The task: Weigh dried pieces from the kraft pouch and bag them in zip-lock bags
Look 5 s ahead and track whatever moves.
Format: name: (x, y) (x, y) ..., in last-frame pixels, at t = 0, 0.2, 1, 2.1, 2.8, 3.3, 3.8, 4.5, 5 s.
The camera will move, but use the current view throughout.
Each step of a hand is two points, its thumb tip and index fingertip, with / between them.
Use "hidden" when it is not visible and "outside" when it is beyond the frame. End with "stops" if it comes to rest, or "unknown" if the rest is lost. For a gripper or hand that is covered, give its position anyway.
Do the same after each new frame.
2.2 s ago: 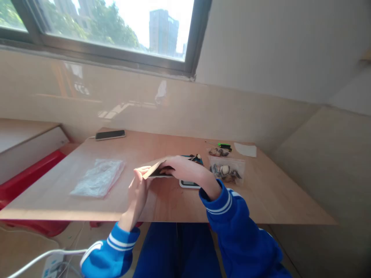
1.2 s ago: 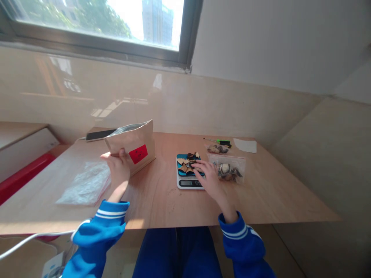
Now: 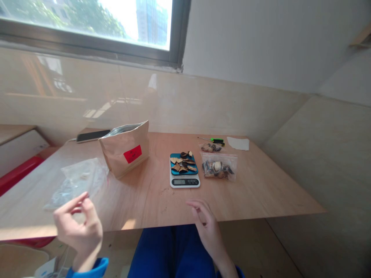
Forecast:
clear zip-lock bag: (80, 178) (151, 191) (147, 189) (160, 176) (156, 171) (155, 174) (154, 175) (154, 175) (157, 179)
portion of dried slices: (184, 162) (184, 162) (183, 162) (184, 154) (160, 170) (155, 176) (155, 177) (156, 176) (158, 180)
left hand: (88, 199)/(83, 194) (145, 218)/(147, 208) (140, 194)/(140, 192) (155, 170)/(156, 174) (151, 173)/(151, 174) (140, 175)/(142, 168) (142, 176)/(143, 172) (149, 175)/(150, 179) unknown
right hand: (194, 208)/(186, 205) (162, 209)/(158, 196) (183, 170)/(183, 160) (186, 156)/(185, 151) (163, 169)/(161, 156) (182, 161)/(182, 152) (184, 158)/(186, 164) (152, 159)/(154, 169) (172, 166)/(170, 157)

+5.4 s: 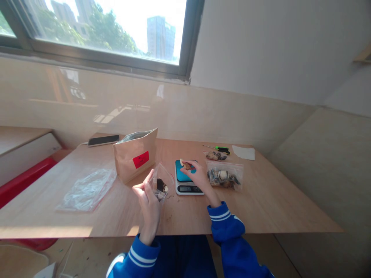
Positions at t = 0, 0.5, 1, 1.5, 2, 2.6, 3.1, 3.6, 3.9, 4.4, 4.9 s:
clear zip-lock bag: (165, 189) (168, 194) (186, 201) (187, 211) (191, 219) (188, 224) (193, 223) (191, 228) (192, 223) (192, 220) (194, 226)
portion of dried slices: (167, 189) (168, 193) (184, 206) (184, 216) (189, 224) (187, 229) (193, 226) (191, 233) (191, 229) (192, 225) (194, 235)
right hand: (180, 169)/(181, 162) (185, 176)/(178, 169) (214, 183)/(209, 186) (215, 197)/(211, 194) (218, 207)/(209, 205) (226, 211)/(216, 204) (229, 206)/(221, 202) (228, 210)/(221, 209) (224, 210)/(216, 205) (219, 206)/(214, 206) (214, 210)/(205, 206)

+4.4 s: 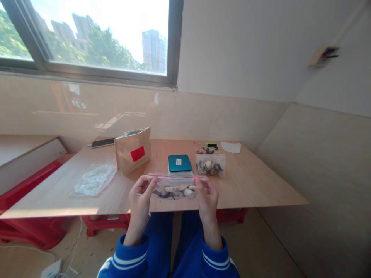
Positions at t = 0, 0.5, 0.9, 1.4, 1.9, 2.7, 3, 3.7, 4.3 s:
clear zip-lock bag: (176, 189) (176, 193) (176, 194) (178, 194) (174, 194) (170, 196) stops
portion of dried slices: (176, 192) (176, 199) (176, 198) (178, 198) (174, 197) (170, 199) stops
left hand: (157, 179)/(155, 182) (162, 183)/(164, 181) (164, 184)/(162, 186) (168, 189)/(167, 183) (168, 184)/(166, 182) (168, 187)/(167, 188) (170, 189)/(170, 189) (168, 188)/(168, 187) (167, 187)/(167, 190)
right hand: (196, 179)/(194, 181) (192, 181)/(187, 181) (191, 182)/(187, 185) (188, 185)/(185, 181) (180, 182)/(179, 183) (173, 189)/(174, 187) (173, 185)/(175, 186) (173, 185)/(172, 184) (174, 186)/(172, 186)

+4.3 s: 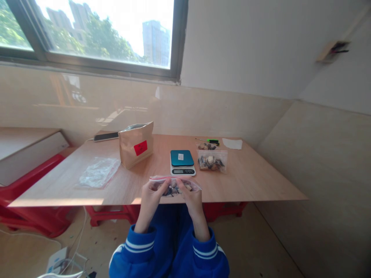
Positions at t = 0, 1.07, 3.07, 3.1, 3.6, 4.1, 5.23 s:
kraft paper pouch with red label: (137, 144) (137, 144) (149, 161) (149, 161) (144, 160) (144, 155) (144, 151)
clear zip-lock bag: (174, 187) (215, 163) stops
portion of dried slices: (174, 190) (214, 166) (213, 163) stops
portion of dried slices: hidden hidden hidden hidden (145, 150) (180, 144) (177, 149)
left hand: (171, 180)/(170, 183) (130, 156)/(140, 157) (150, 161)/(152, 158) (150, 159)/(152, 158) (147, 145)/(149, 146) (144, 138)/(144, 140) (141, 142)/(142, 144)
right hand: (178, 179)/(176, 179) (223, 150)/(228, 154) (147, 168)/(143, 164) (149, 167)/(144, 164) (157, 156)/(150, 154) (181, 147)/(180, 144) (171, 139)/(171, 138)

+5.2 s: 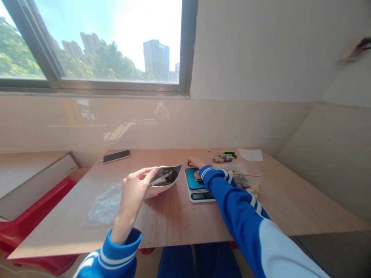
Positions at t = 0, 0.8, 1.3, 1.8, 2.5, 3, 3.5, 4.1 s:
kraft paper pouch with red label: (161, 181) (168, 183) (164, 184) (165, 182) (156, 177) (151, 174) stops
left hand: (157, 170)/(158, 171) (163, 174)/(163, 173) (173, 184)/(176, 181) (168, 174)/(169, 173) (153, 161)/(153, 162) (145, 159)/(145, 159) (147, 160)/(146, 160) (147, 161)/(145, 161)
right hand: (184, 156)/(184, 154) (198, 167)/(190, 168) unknown

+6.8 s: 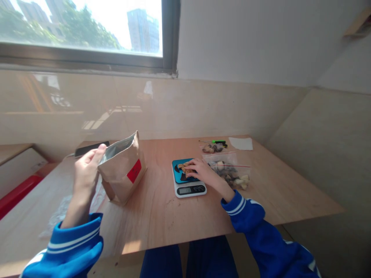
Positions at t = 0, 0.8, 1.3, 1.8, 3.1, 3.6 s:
kraft paper pouch with red label: (123, 170) (127, 170) (126, 170) (129, 161) stops
clear zip-lock bag: hidden (71, 211) (71, 211) (71, 211) (167, 208) (150, 193)
left hand: (107, 147)/(110, 150) (126, 188)/(103, 176) (122, 190)/(110, 182) (102, 192)/(96, 182) (164, 220)/(168, 211) (145, 207)/(145, 199)
right hand: (186, 174)/(182, 170) (230, 216)/(222, 212) (230, 220)/(222, 216) (229, 220)/(222, 217) (173, 213)/(172, 215) (186, 177)/(190, 164)

